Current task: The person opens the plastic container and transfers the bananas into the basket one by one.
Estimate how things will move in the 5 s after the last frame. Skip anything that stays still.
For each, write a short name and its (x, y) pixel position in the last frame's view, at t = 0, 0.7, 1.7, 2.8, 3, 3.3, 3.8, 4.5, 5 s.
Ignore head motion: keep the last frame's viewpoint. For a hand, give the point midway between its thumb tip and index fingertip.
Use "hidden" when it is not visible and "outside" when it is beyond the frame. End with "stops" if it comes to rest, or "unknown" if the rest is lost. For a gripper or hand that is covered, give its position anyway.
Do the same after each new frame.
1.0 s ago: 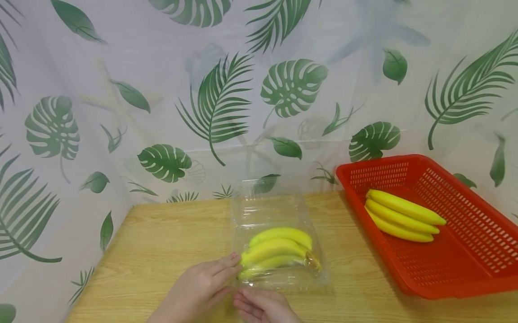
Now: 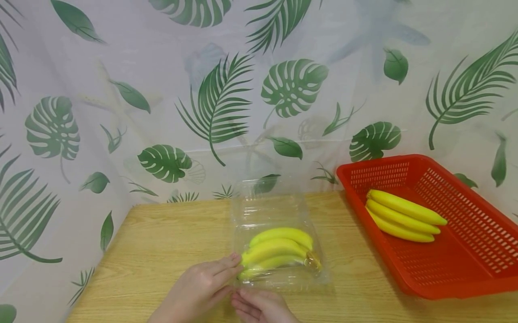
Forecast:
left hand: (248, 267) (248, 269) (248, 266) (249, 268) (249, 267) (246, 261) (245, 252) (244, 237) (245, 228)

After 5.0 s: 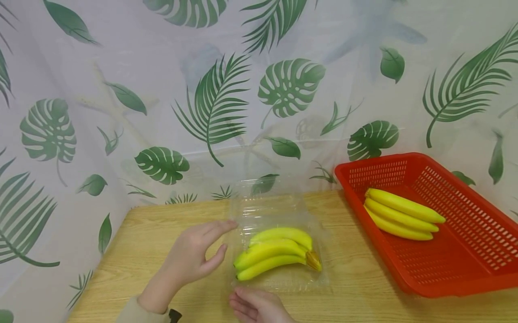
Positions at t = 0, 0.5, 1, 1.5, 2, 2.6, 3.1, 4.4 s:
left hand: (243, 229) (243, 219) (243, 207) (244, 201) (244, 195) (246, 190) (245, 189) unknown

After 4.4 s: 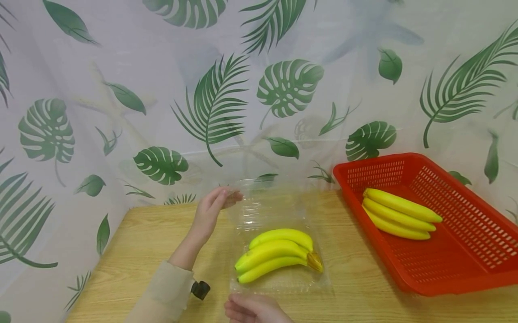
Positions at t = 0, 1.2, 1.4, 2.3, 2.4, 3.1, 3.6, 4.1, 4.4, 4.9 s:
right hand: (240, 285) (240, 281) (242, 277) (258, 254) (262, 252) (283, 235) (301, 225) (315, 219) (321, 220) (324, 226)

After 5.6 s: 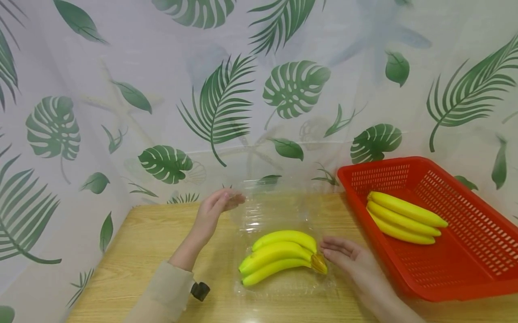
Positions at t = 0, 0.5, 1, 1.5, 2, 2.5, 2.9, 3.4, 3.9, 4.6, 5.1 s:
bunch of yellow bananas: (281, 252) (281, 252) (281, 252) (281, 252) (281, 252) (278, 252) (275, 254) (274, 254) (273, 254) stops
right hand: (326, 237) (322, 245) (319, 252) (319, 254) (320, 251) (319, 247) (314, 251) (313, 246) (309, 241) (306, 237) (304, 237)

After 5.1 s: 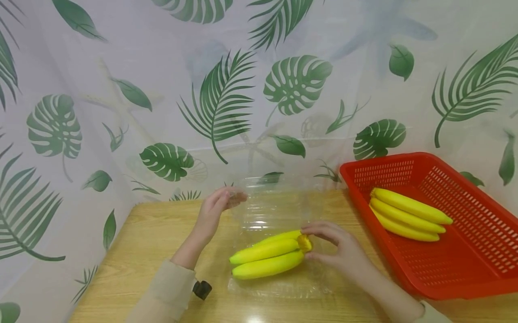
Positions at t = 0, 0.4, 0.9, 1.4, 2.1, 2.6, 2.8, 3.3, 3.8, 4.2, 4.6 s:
bunch of yellow bananas: (270, 253) (268, 253) (267, 249) (269, 248) (277, 247) (283, 240) (287, 236) (299, 228) (317, 221) (334, 215) (356, 211)
right hand: (306, 234) (305, 231) (304, 229) (302, 224) (308, 215) (314, 206) (319, 202) (334, 194) (354, 185) (373, 180) (398, 178)

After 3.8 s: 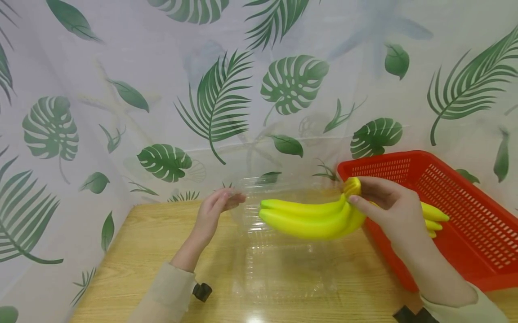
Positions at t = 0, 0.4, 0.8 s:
bunch of yellow bananas: (315, 220) (332, 214) (354, 210)
right hand: (352, 184) (370, 179) (394, 176)

